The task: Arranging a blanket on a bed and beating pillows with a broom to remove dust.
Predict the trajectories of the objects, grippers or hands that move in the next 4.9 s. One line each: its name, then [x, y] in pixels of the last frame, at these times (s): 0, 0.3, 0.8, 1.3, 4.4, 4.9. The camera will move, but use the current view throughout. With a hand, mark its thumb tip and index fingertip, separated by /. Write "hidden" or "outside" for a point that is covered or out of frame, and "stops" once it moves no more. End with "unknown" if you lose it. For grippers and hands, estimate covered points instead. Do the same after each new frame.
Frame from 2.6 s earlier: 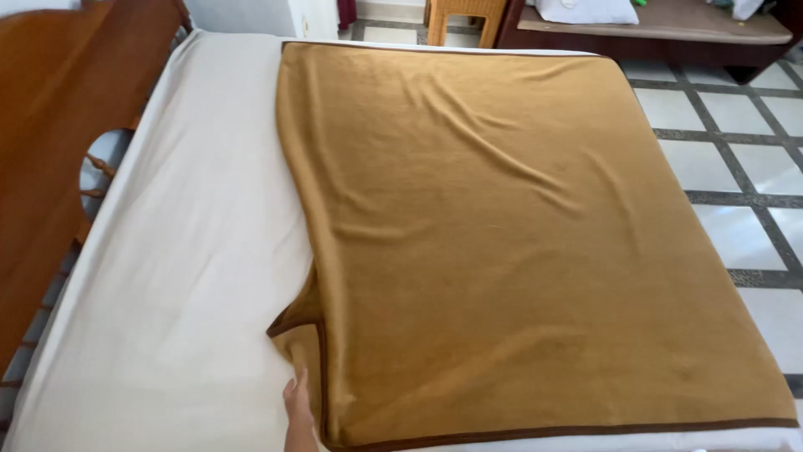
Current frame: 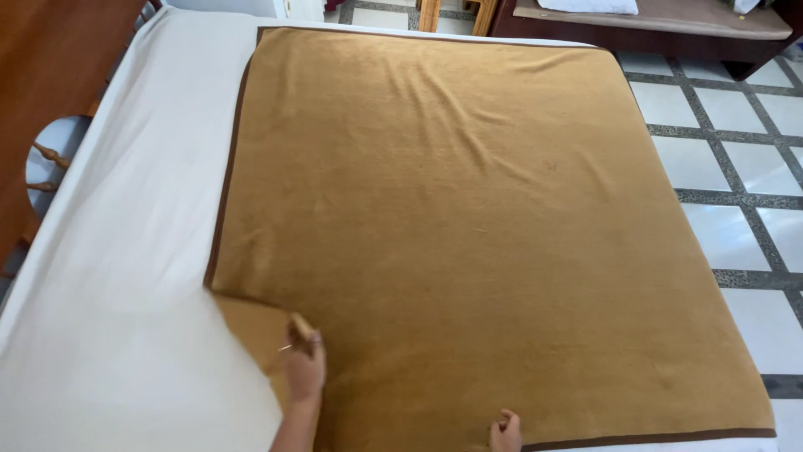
tan blanket with brown trim: [470, 226] [515, 231] [543, 236] [545, 246] [524, 185] [529, 208]
left hand: [318, 336]/[295, 325] [514, 380]/[506, 374] [462, 406]/[454, 394] [383, 432]/[368, 437] unknown
right hand: [495, 420]/[506, 410] [516, 425]/[521, 418] [558, 428]/[552, 433] [566, 418]/[569, 428] [525, 283]/[529, 295] [527, 390]/[532, 399]

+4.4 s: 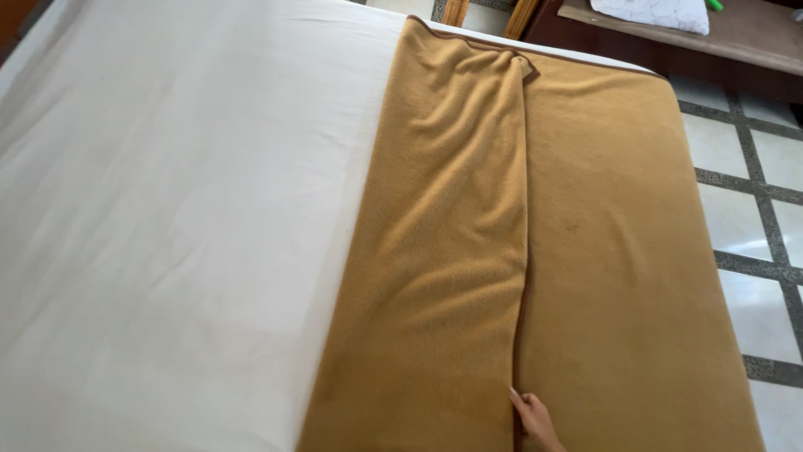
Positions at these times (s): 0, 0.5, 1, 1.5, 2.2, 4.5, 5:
tan blanket with brown trim: [533, 257] [533, 298] [530, 349] [538, 347] [542, 347] [501, 226] [490, 239]
right hand: [511, 390]/[514, 403] outside outside outside outside [396, 253]/[412, 255] [349, 245]/[363, 242]

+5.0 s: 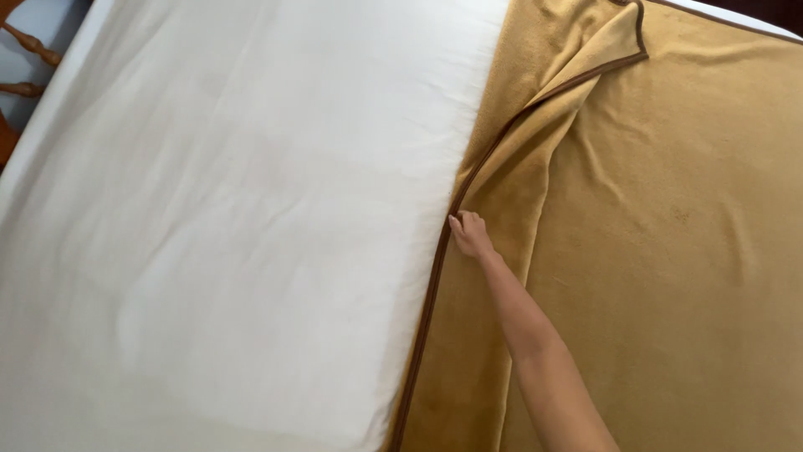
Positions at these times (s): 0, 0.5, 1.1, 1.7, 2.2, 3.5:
tan blanket with brown trim: [627, 232] [630, 259] [667, 339] [642, 370] [649, 363] [658, 382]
right hand: [453, 217]/[464, 213] [485, 384]/[501, 366] outside outside outside outside

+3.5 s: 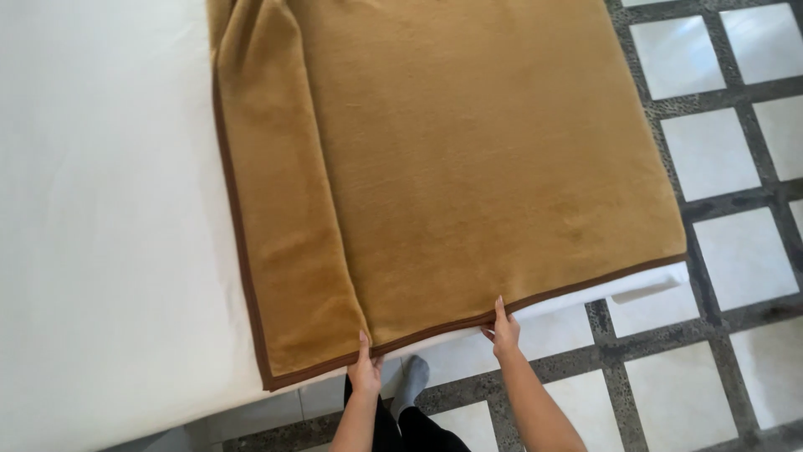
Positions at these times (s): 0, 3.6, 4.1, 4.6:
tan blanket with brown trim: [445, 144] outside outside outside
right hand: [500, 296]/[493, 304] outside outside outside

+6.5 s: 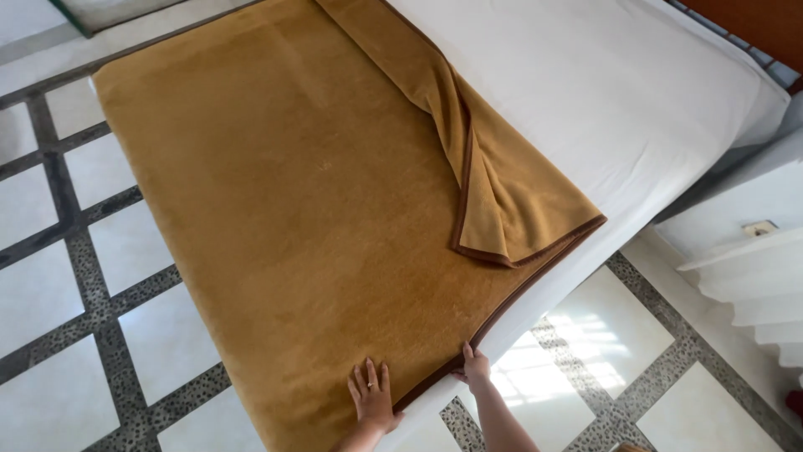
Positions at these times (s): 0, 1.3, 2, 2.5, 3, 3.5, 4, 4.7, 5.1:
tan blanket with brown trim: [326, 201] [349, 183] [359, 207] [363, 203] [368, 202] [366, 201] [363, 203] [342, 195] [349, 183]
left hand: [403, 422]/[384, 362] [473, 354]/[457, 355] [484, 230]/[480, 235] [549, 259]/[523, 236] [510, 261]/[505, 262] [524, 260]/[517, 253] [516, 247]/[518, 257] [487, 207]/[476, 217] [469, 206]/[466, 213]
right hand: [465, 342]/[464, 345] [532, 270]/[534, 279] [587, 239]/[586, 248] [576, 204]/[574, 222] [562, 208]/[565, 213] [569, 219]/[575, 221] [578, 208]/[576, 214] [561, 191]/[557, 211] [544, 181]/[549, 194]

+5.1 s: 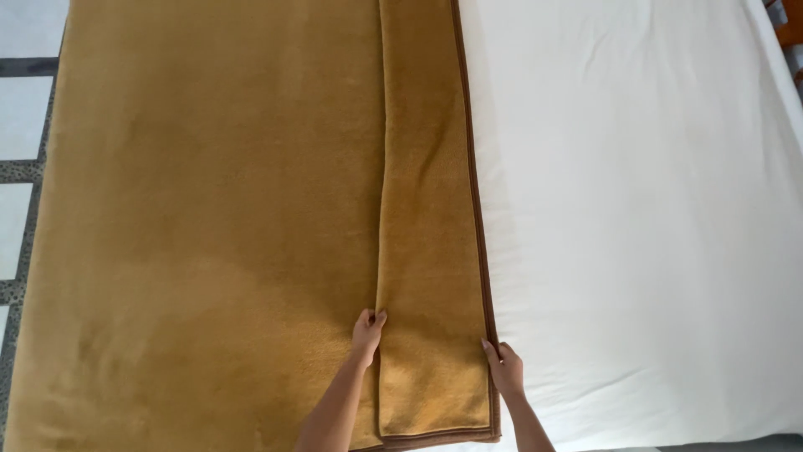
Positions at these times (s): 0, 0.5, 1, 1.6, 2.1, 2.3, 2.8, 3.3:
tan blanket with brown trim: [263, 213] [274, 230] [270, 210] [260, 194] [279, 195] [279, 194] [282, 192] [256, 199]
left hand: [387, 311]/[382, 314] [404, 362]/[407, 373] [405, 245]/[400, 264] [382, 158]/[384, 168] [394, 148]/[384, 160] [406, 127]/[383, 125] [446, 127]/[436, 99] [416, 194]/[392, 171]
right hand: [483, 341]/[483, 354] [488, 349]/[496, 363] [489, 264]/[498, 289] [465, 251]/[477, 255] [467, 247]/[484, 252] [467, 249]/[483, 255] [477, 266]/[493, 270] [454, 264]/[474, 269]

